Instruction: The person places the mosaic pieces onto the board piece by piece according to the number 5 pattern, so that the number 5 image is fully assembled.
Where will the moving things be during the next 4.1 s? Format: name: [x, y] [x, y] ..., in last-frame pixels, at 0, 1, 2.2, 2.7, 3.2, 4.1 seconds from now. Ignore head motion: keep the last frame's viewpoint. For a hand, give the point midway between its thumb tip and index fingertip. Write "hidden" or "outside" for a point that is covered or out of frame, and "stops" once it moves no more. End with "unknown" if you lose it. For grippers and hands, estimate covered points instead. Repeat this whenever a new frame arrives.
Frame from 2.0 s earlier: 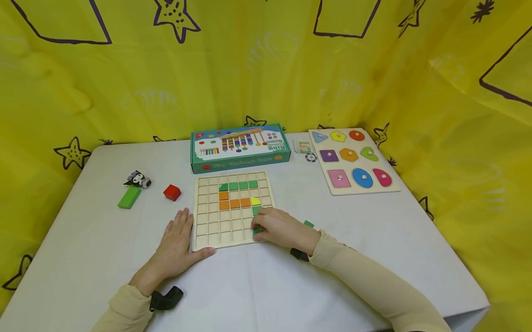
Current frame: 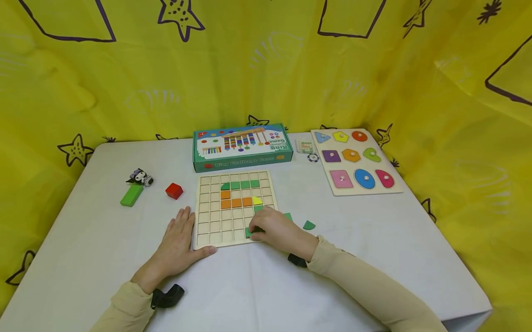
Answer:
green square mosaic piece: hidden [290, 227] [238, 233] stops
green quarter-circle mosaic piece: [308, 225] [308, 225] [308, 225] [308, 225] [308, 225] [297, 221]
right hand: [254, 237] [296, 228] [243, 238] [257, 229] [310, 223] [302, 222]

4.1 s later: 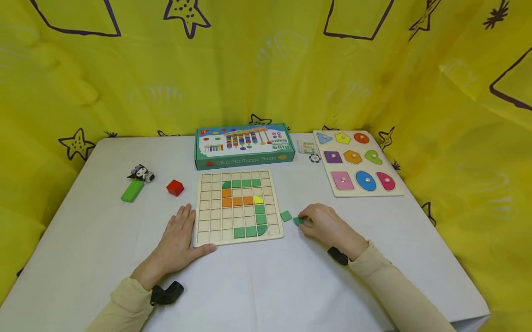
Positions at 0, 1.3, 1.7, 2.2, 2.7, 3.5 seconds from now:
green quarter-circle mosaic piece: [298, 221] [227, 234] stops
green square mosaic piece: [286, 216] [286, 216] [285, 216] [287, 215] [245, 222] [226, 224]
right hand: [302, 222] [237, 233] [284, 213] [290, 215] [248, 224] [229, 231]

